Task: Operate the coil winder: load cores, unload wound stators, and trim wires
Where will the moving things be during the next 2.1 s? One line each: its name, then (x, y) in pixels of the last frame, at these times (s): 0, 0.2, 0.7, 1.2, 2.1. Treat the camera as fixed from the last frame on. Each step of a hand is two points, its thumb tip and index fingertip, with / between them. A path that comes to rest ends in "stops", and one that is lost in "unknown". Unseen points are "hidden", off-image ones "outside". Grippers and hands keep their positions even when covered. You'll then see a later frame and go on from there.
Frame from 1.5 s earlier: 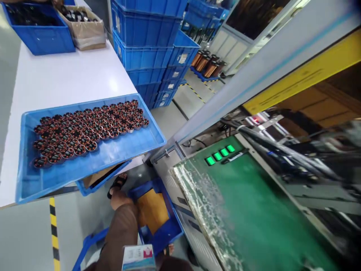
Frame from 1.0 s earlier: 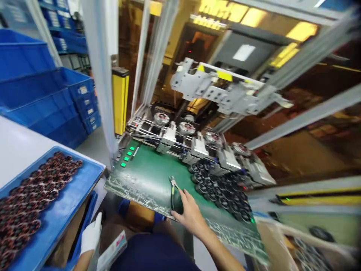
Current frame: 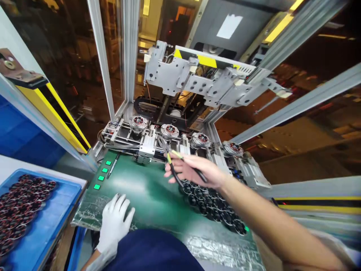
wire cutters with black and yellow-green handles: (174, 162) (166, 137) (155, 138) (154, 135) (195, 144)
left hand: (131, 209)/(129, 203) (129, 206)/(129, 203) (129, 204)/(129, 202) (129, 204)/(129, 202) (128, 201)/(128, 198)
right hand: (180, 160)/(166, 158) (164, 131)/(162, 137) (152, 134)/(152, 137) (151, 137)/(154, 142) (191, 143)/(191, 147)

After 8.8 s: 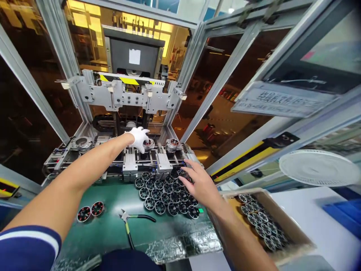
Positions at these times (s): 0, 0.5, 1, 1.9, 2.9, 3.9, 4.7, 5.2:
copper-wound stator: (148, 142) (120, 164) (65, 251) hidden (74, 238) stops
copper-wound stator: (173, 143) (176, 144) (175, 146) (101, 226) (93, 239) stops
unwound black stator core: hidden hidden hidden (158, 200) (85, 142) (86, 146) (60, 157) (79, 148)
left hand: (146, 155)/(148, 144) (124, 175)/(117, 168) (69, 256)/(70, 255) (111, 229)/(104, 209) (66, 253)/(63, 241) (70, 250)/(66, 241) (67, 179)/(57, 164) (87, 154)/(84, 148)
right hand: (181, 176)/(180, 169) (177, 152)/(176, 143) (174, 150)/(178, 149) (154, 213)/(152, 207) (84, 147)/(84, 147) (92, 148)/(84, 145) (86, 143)/(63, 123) (172, 241)/(165, 227)

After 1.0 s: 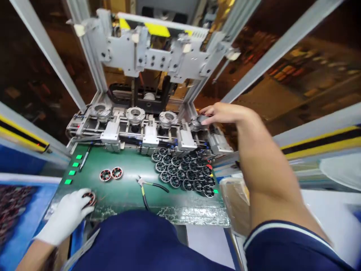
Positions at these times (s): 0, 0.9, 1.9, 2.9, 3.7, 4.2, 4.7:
copper-wound stator: (89, 199) hidden (95, 191) stops
copper-wound stator: (202, 119) (118, 186) (111, 194) stops
unwound black stator core: hidden (171, 172) (99, 107) (100, 111) (76, 114) (94, 111) hidden
left hand: (92, 203)/(93, 202) (126, 189)/(120, 173) (90, 200)/(86, 192) (93, 199)/(88, 192) (84, 141)/(74, 126) (102, 120)/(98, 114) unknown
right hand: (198, 124)/(202, 124) (167, 182)/(165, 177) (99, 112)/(98, 112) (107, 114)/(98, 110) (103, 100)/(74, 67) (187, 209)/(182, 196) (149, 196)/(138, 185)

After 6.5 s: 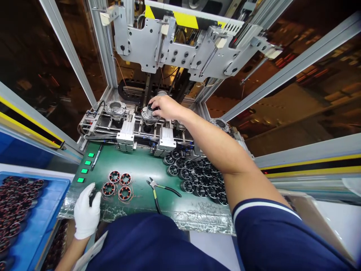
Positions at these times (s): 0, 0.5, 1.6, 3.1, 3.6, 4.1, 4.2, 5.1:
unwound black stator core: hidden hidden (146, 198) (115, 105) (117, 115) (116, 103) stops
left hand: (98, 193)/(95, 185) (99, 193)/(95, 184) (143, 208)/(143, 182) (103, 197)/(97, 189) (102, 203)/(99, 194) (103, 194)/(98, 186) (104, 191)/(99, 182) (105, 189)/(98, 180)
right hand: (152, 114)/(149, 112) (162, 119)/(150, 113) (155, 204)/(152, 203) (114, 110)/(114, 109) (120, 119)/(116, 119) (167, 147)/(159, 135) (188, 170)/(185, 162) (183, 189)/(184, 187)

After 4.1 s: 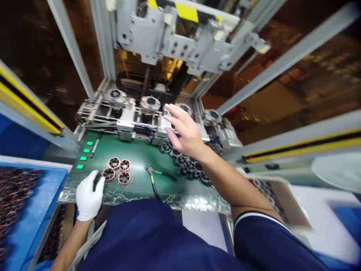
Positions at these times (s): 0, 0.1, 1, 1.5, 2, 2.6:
unwound black stator core: hidden hidden (182, 170) (178, 167) (192, 101) (185, 103)
right hand: (167, 130)/(160, 118) (185, 153)/(182, 147) (179, 174)/(179, 173) (175, 170)/(175, 170) (194, 104)/(195, 104) (184, 108)/(183, 106)

